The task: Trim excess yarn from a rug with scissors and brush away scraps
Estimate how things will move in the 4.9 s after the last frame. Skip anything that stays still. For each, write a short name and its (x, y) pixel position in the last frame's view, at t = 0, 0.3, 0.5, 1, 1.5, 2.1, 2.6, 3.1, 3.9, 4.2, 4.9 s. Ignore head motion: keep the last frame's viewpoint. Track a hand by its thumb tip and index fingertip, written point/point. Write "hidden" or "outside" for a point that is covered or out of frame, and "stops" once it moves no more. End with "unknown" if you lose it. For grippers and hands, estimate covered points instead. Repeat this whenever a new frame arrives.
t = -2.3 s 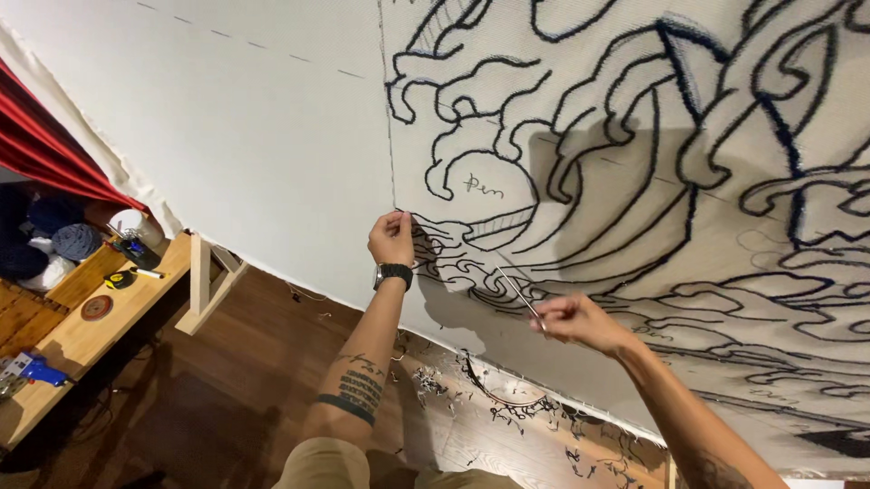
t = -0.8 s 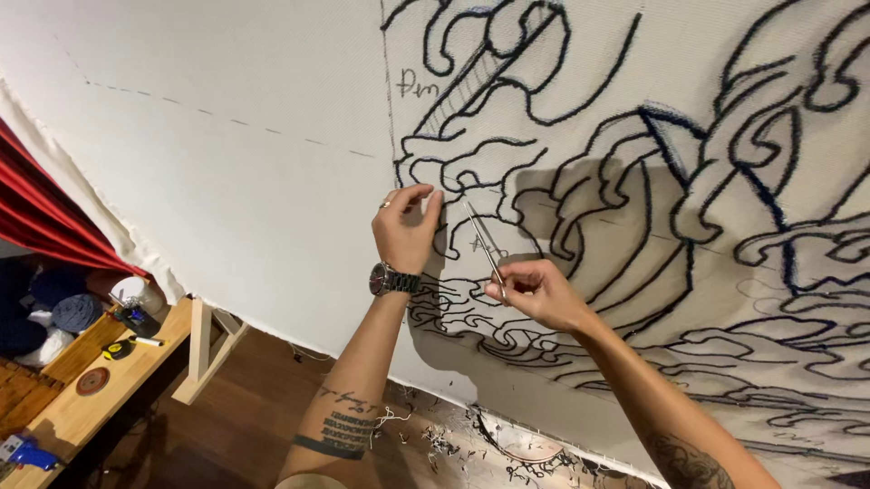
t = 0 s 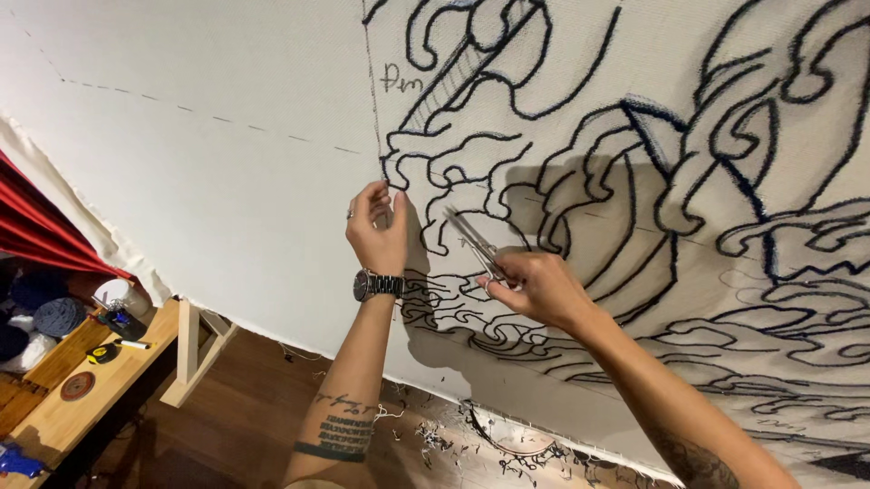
silver metal scissors: (481, 250) (453, 230) (449, 221) (453, 219) (444, 216) (455, 228) (521, 280) (646, 340) (757, 404) (833, 348) outside
left hand: (401, 195)/(382, 185) (389, 194)/(385, 188) (389, 190)/(384, 185) (399, 196)/(398, 194) (400, 197)/(395, 193) (386, 193)/(384, 190) (497, 26)/outside (548, 84)/outside outside outside outside
right hand: (488, 287)/(499, 284) (466, 254)/(469, 273) (462, 241)/(464, 261) (461, 233)/(467, 254) (449, 227)/(469, 246) (463, 240)/(469, 264) (528, 307)/(530, 325) (647, 376)/(634, 380) (740, 435)/(718, 427) unknown

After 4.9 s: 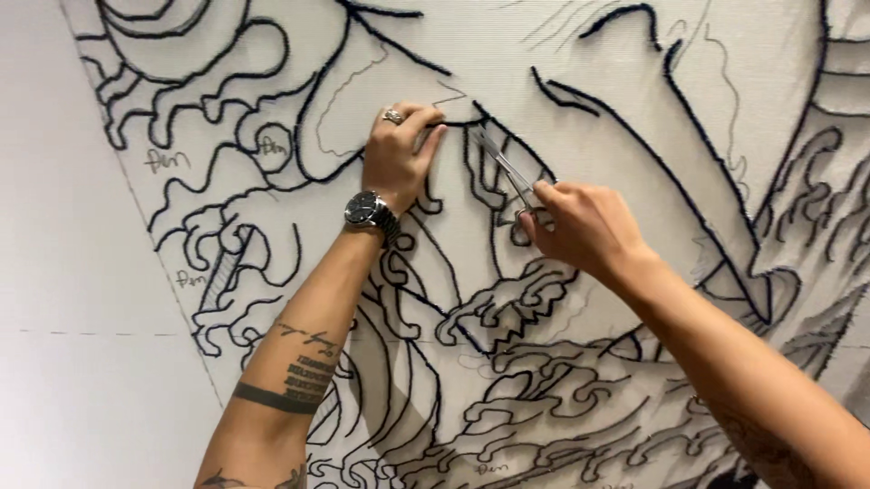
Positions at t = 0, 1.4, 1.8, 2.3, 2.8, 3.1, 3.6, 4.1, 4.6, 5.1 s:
silver metal scissors: (514, 179) (487, 171) (560, 194) (667, 400) (741, 466) (714, 477) outside outside outside outside
left hand: (445, 125)/(442, 115) (439, 137)/(437, 132) (500, 224)/(502, 206) (594, 343)/(612, 297) (639, 256)/(640, 187) (645, 331)/(665, 278) (586, 460)/(605, 417) (586, 424)/(608, 387) (623, 393)/(639, 349) (627, 398)/(630, 353)
right hand: (525, 223)/(544, 205) (509, 208)/(526, 201) (557, 241)/(581, 240) (653, 433)/(669, 454) outside outside outside outside outside outside

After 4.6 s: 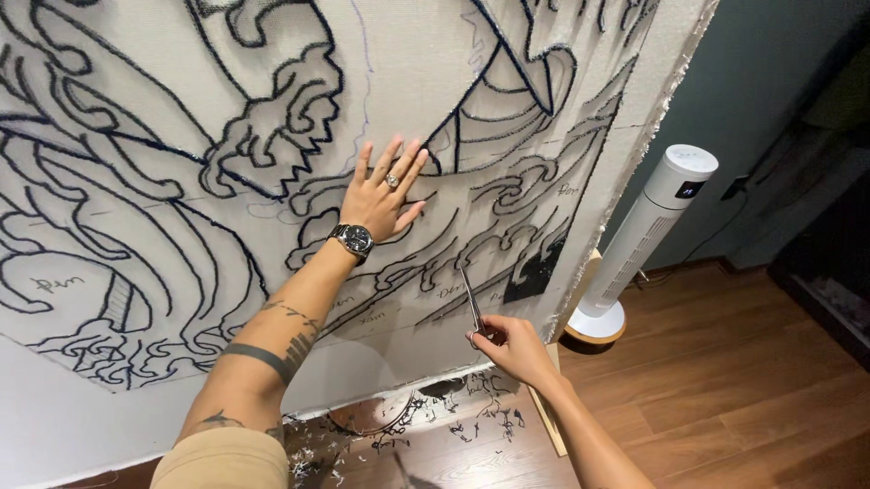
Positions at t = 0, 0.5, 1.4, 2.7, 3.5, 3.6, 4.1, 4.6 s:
silver metal scissors: (473, 303) (469, 299) (449, 256) (492, 179) (487, 168) (485, 168) (482, 167) (476, 161)
left hand: (424, 200)/(429, 152) (426, 203)/(421, 157) (462, 234)/(459, 240) (436, 162)/(432, 148) (430, 160)/(429, 150) (428, 160)/(428, 150) stops
right hand: (479, 335)/(476, 323) (469, 326)/(463, 315) (452, 221)/(445, 204) (463, 163)/(467, 159) (450, 159)/(452, 157) (448, 159)/(450, 157) (446, 156)/(449, 155) (442, 150)/(444, 149)

